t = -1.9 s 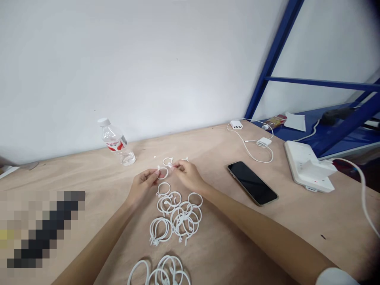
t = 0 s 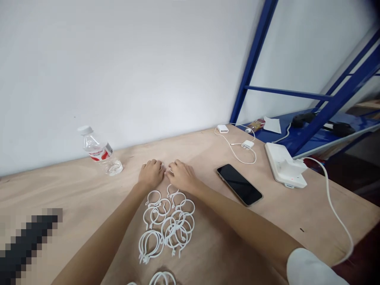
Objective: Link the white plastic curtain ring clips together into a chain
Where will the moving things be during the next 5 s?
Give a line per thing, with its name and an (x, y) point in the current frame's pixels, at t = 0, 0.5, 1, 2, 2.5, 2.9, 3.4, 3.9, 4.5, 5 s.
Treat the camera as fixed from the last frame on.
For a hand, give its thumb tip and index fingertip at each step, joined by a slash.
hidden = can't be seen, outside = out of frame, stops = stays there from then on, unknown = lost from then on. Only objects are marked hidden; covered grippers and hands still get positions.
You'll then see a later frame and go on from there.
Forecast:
white plastic curtain ring: (163, 168) (162, 180) (157, 213) outside hidden hidden hidden hidden hidden hidden
white plastic curtain ring: (170, 169) (166, 172) (166, 202) hidden hidden hidden hidden hidden hidden hidden
pile of white curtain rings: (169, 225) (169, 225) (169, 225) (169, 225) (169, 225) (169, 225) (154, 197) (153, 190) (154, 188) (157, 188)
bunch of white curtain rings: (160, 279) (160, 279) (160, 279) (160, 279) (160, 279) outside (153, 226) (140, 214) (143, 211) (152, 203)
left hand: (165, 168)/(165, 166) (159, 173)/(161, 171) (154, 197)/(158, 200) outside unknown
right hand: (167, 174)/(168, 173) (167, 169)/(164, 174) (162, 195)/(164, 197) unknown

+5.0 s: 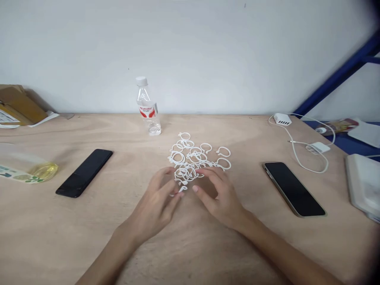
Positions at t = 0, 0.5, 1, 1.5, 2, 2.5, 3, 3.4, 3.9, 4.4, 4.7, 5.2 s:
white plastic curtain ring: (179, 189) (190, 205) (190, 204) (189, 210) (196, 187) stops
white plastic curtain ring: hidden hidden hidden hidden hidden hidden (178, 174) (174, 168) (184, 202) (189, 205) stops
left hand: (179, 192)/(178, 195) (201, 213)/(191, 196) (196, 201)/(194, 215) (180, 187)/(179, 180) (178, 184)/(178, 181) (177, 188)/(178, 186) (174, 183)/(177, 175) (174, 181)/(173, 173) (193, 206)/(183, 201) (199, 215)/(188, 198) (191, 202)/(185, 210) (189, 203)/(189, 213)
right hand: (197, 184)/(194, 172) (200, 192)/(196, 195) (203, 190)/(197, 201) (199, 200)/(197, 204) (190, 184)/(180, 177) (188, 181)/(182, 177) (187, 179)/(186, 182) (199, 163)/(199, 169) (192, 196)/(193, 209) (195, 195)/(194, 204) (195, 195)/(192, 203) (193, 195)/(195, 206)

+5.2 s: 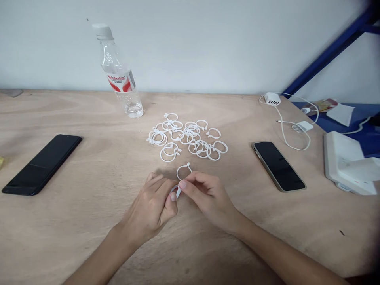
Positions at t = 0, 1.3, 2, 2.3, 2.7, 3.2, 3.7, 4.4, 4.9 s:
white plastic curtain ring: hidden (187, 174) (184, 178) (182, 190) (180, 202) stops
white plastic curtain ring: (168, 154) (168, 154) (168, 154) (170, 153) (184, 177) (181, 184) (175, 168) (179, 170) (179, 170)
white plastic curtain ring: hidden hidden hidden hidden (161, 137) (161, 137) (161, 137) (186, 156) (208, 173)
white plastic curtain ring: hidden hidden hidden hidden (158, 138) (158, 138) (159, 138) (178, 149) (200, 162)
left hand: (175, 191)/(176, 201) (184, 180)/(184, 167) (180, 176)/(181, 171) (171, 160)/(172, 156) (184, 177)/(183, 176) (189, 181)/(181, 190) (154, 140)/(151, 139) (166, 152)/(173, 148) (197, 160)/(197, 155)
right hand: (180, 182)/(182, 193) (195, 164)/(194, 167) (191, 170)/(190, 179) (193, 170)/(188, 173) (193, 166)/(188, 172) (189, 170)/(189, 181) (191, 172)/(183, 172) (196, 167)/(196, 148) (209, 153)/(202, 158)

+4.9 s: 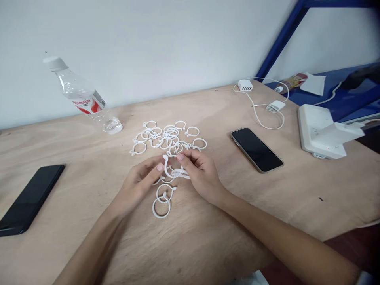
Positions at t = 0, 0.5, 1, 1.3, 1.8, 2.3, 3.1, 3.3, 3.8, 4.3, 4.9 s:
white plastic curtain ring: (180, 173) (170, 178) (172, 178) (167, 172) (147, 166) (131, 175) (132, 172) (132, 172) (132, 172) (134, 174) (149, 194)
white plastic curtain ring: (172, 165) (168, 158) (163, 165) (171, 159) (168, 165) (168, 173) (159, 181) (159, 182) (160, 186) (159, 192) hidden
left hand: (167, 164)/(171, 158) (174, 173)/(172, 168) (154, 163)/(155, 160) (170, 173)/(168, 178) (133, 165)/(136, 168) (136, 174)/(131, 171) (166, 184)/(160, 175) (162, 180)/(162, 178) (163, 182)/(163, 185) (131, 170)/(120, 183) (162, 188)/(165, 190)
right hand: (177, 155)/(175, 160) (177, 155)/(176, 159) (171, 163)/(173, 165) (174, 163)/(178, 165) (176, 165)/(176, 168) (171, 169)/(168, 173) (165, 172)/(161, 179) (163, 175)/(158, 174) (162, 176)/(159, 178) (164, 184)/(157, 187) (162, 179)/(160, 191)

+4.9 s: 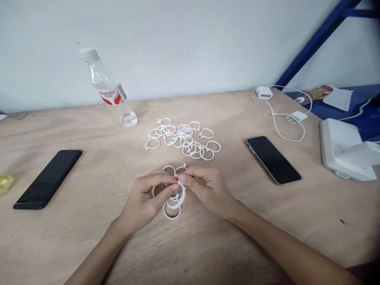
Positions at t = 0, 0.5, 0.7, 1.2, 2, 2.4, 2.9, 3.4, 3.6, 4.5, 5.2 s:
white plastic curtain ring: (163, 190) (168, 188) (172, 190) (151, 199) (151, 199) (151, 199) (151, 199) (151, 199) (151, 199) hidden hidden
white plastic curtain ring: (153, 143) (153, 143) (153, 143) (153, 143) (175, 171) (168, 177) (167, 182) (149, 224) stops
white plastic curtain ring: hidden hidden hidden hidden hidden hidden hidden hidden (169, 138) (156, 179) (157, 182)
left hand: (178, 186)/(180, 188) (176, 184)/(175, 190) (177, 186)/(177, 191) (150, 148)/(147, 145) (174, 178)/(174, 162) (167, 180)/(177, 173) (167, 183)/(174, 175) (150, 164)/(155, 161) (148, 164)/(154, 161) (156, 180)/(163, 181) (159, 182)/(158, 189)
right hand: (179, 176)/(176, 188) (175, 179)/(174, 186) (179, 182)/(180, 192) (183, 176)/(175, 176) (167, 183)/(160, 181) (169, 172)/(170, 169) (171, 173)/(171, 179) (169, 156)/(166, 155) (168, 143)/(166, 142) (162, 175)/(164, 171) (160, 175)/(160, 179)

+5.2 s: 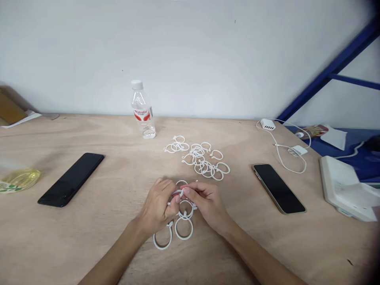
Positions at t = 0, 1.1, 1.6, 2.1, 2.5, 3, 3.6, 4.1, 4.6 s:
white plastic curtain ring: (177, 195) (172, 181) (170, 180) (172, 185) (172, 192) (178, 189) hidden hidden hidden
white plastic curtain ring: hidden hidden hidden hidden hidden (198, 165) (176, 189) stops
left hand: (180, 195)/(174, 202) (167, 180)/(176, 184) (165, 181)/(181, 178) (168, 180)/(171, 195) (177, 188)/(176, 195) (177, 185)/(180, 180) (174, 178)/(175, 196) (176, 187)/(176, 200) (179, 188)/(181, 181)
right hand: (183, 188)/(180, 192) (178, 176)/(172, 176) (178, 177)/(174, 175) (174, 184)/(169, 187) (179, 178)/(178, 189) (193, 162)/(190, 163) (180, 174)/(173, 173) (177, 182)/(175, 191) (195, 161)/(195, 162)

